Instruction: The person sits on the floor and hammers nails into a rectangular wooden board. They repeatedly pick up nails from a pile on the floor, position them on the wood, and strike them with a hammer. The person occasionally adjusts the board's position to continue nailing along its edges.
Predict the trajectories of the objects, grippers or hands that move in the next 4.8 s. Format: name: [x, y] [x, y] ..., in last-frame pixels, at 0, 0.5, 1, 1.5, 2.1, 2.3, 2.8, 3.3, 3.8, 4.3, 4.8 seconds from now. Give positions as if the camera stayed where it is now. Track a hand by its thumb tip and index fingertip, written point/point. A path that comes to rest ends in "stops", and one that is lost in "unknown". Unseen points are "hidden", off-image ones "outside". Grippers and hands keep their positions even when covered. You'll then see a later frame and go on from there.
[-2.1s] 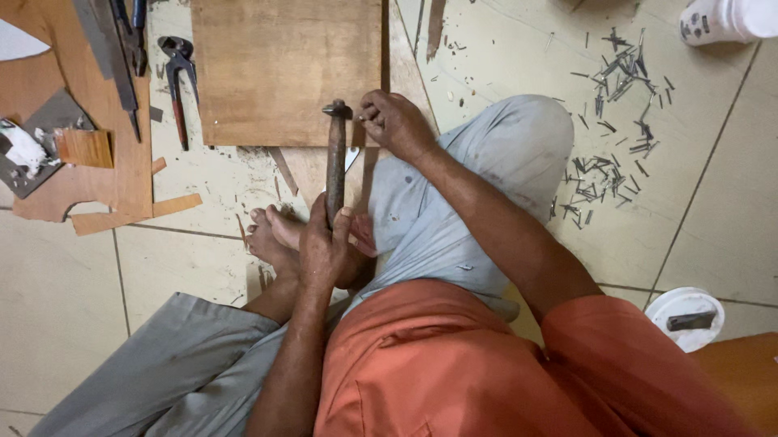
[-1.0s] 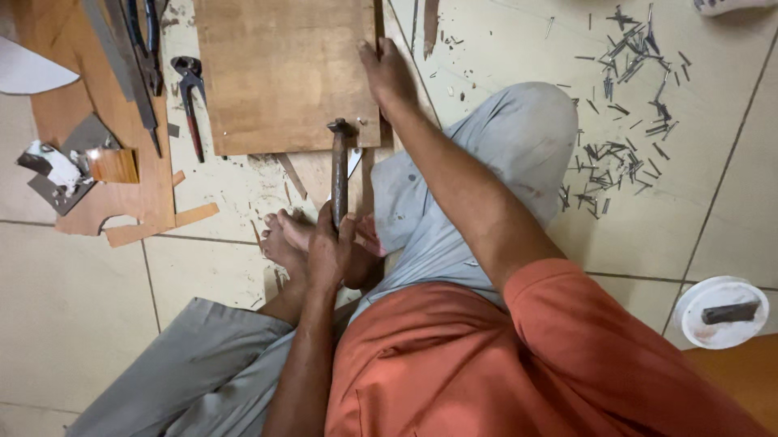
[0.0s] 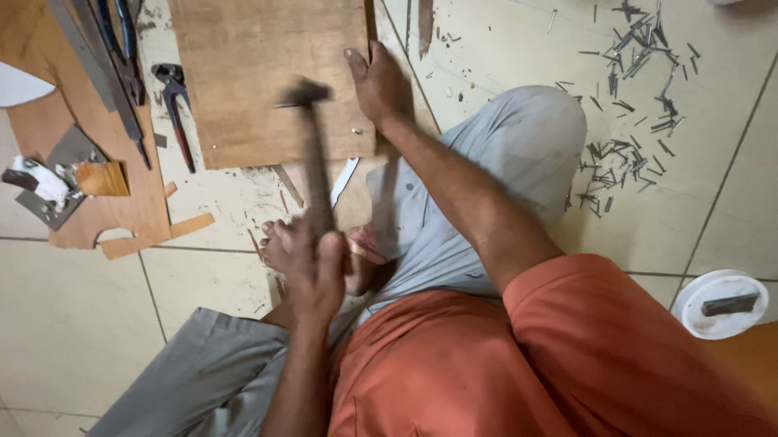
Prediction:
hammer with wooden handle: [316, 164] [311, 186] [298, 184] [254, 170] [193, 371] [333, 177] [313, 166] [304, 174] [329, 183] [323, 182] [304, 184]
rectangular wooden board: [275, 78] [270, 74] [265, 67] [270, 70] [270, 56] [267, 54] [262, 61] [263, 43] [293, 73] stops
left hand: [328, 247]/[314, 224] [329, 243]/[307, 232] [327, 241]/[297, 222] [317, 254]/[290, 243] [287, 263]/[283, 252] [337, 222]/[334, 229] [331, 226]/[320, 224] [320, 231]/[300, 223] [342, 243]/[348, 250] [342, 245]/[328, 229] [338, 230]/[342, 238]
right hand: [348, 51]/[370, 46] [347, 51]/[369, 46] [347, 50]/[364, 53] [349, 52]/[363, 59] [350, 54]/[365, 54] [352, 54]/[366, 53] [346, 58]/[358, 64] [351, 50]/[362, 54] [584, 175]/[584, 170] [611, 196]/[614, 199] [644, 167]/[647, 173]

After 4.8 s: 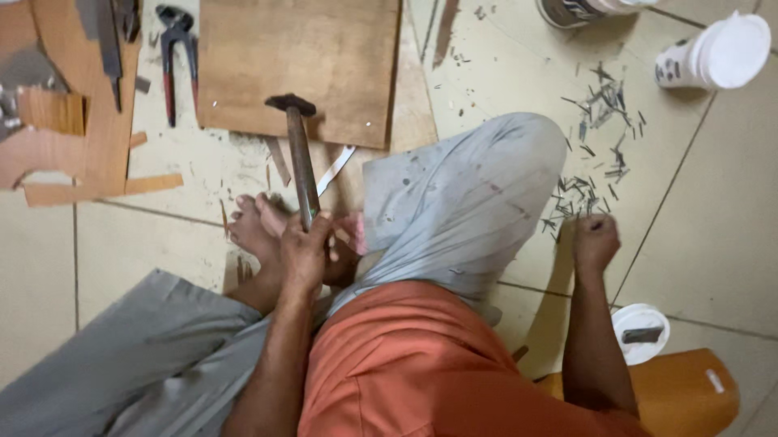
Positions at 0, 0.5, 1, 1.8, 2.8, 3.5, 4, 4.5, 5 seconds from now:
hammer with wooden handle: [301, 161] [263, 162] [265, 168] [302, 162] [276, 164] stops
rectangular wooden board: [298, 63] [298, 63] [298, 63] [298, 63] [298, 63] [310, 73] [309, 49] stops
left hand: [326, 213]/[327, 223] [301, 211]/[279, 201] [302, 219]/[264, 201] [329, 215]/[318, 214] [301, 218]/[300, 216] [306, 205]/[319, 213] [302, 129]/[303, 119] [290, 131]/[301, 115] [298, 131]/[314, 114]
right hand: [588, 211]/[590, 216] [356, 94]/[357, 81] [318, 106]/[320, 96] [322, 113]/[316, 94] [391, 83]/[387, 64] [377, 104]/[388, 68] [370, 97]/[375, 69] [370, 100]/[371, 75] [372, 100]/[373, 76]

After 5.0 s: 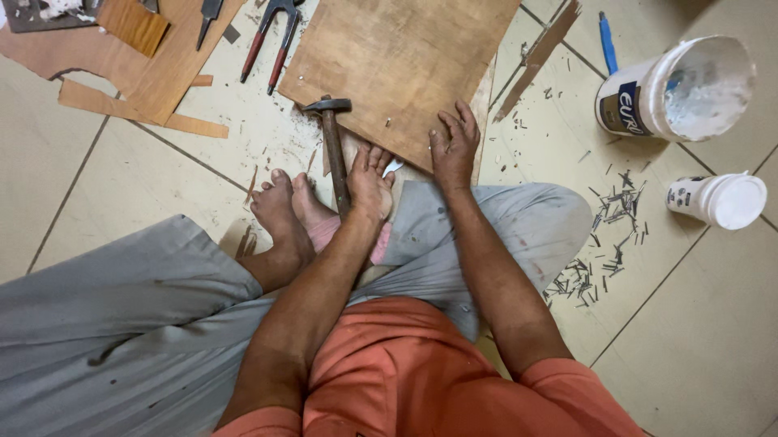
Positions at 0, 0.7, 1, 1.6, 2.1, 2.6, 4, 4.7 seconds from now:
hammer with wooden handle: [334, 154] [335, 155] [337, 154] [337, 153] [367, 169] [365, 171] [342, 166] [236, 236]
small metal nail: [388, 121] [388, 121] [388, 121] [386, 123] hidden hidden [367, 131] [367, 131]
left hand: [359, 134]/[375, 125] [341, 168]/[318, 150] [359, 176]/[353, 173] [355, 174]/[353, 171] [365, 211]/[352, 194] [360, 216]/[350, 203] [331, 234]/[317, 211] [328, 241]/[314, 206]
right hand: [431, 132]/[441, 113] [395, 132]/[401, 120] [384, 125]/[389, 119] [381, 127]/[385, 123] [388, 131]/[386, 122] [385, 131]/[385, 121] [425, 116]/[443, 112] [442, 134]/[459, 124]

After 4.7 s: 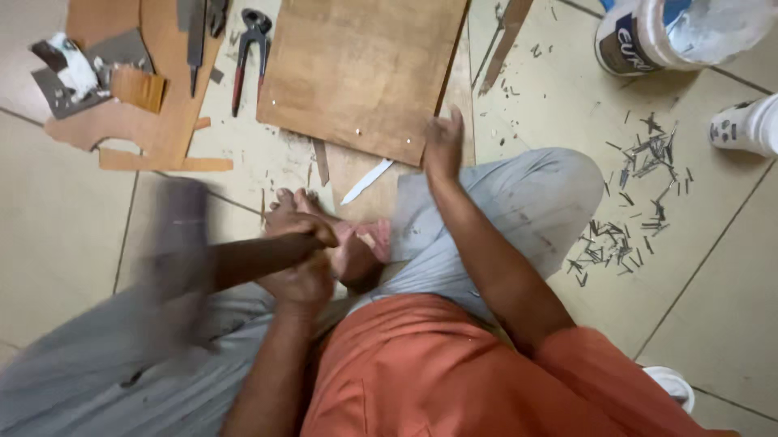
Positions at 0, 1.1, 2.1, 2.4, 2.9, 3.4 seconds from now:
hammer with wooden handle: [231, 261] [342, 175] [320, 163] [343, 182] [344, 172] [326, 162]
left hand: [321, 250]/[305, 218] [348, 217]/[332, 207] [331, 224]/[308, 199] [345, 220]/[319, 196] [347, 217]/[327, 199] [337, 222]/[308, 195]
right hand: [432, 119]/[451, 104] [378, 131]/[362, 135] [376, 134]/[367, 132] [378, 135]/[366, 135] [371, 132]/[360, 134] [376, 137]/[370, 136]

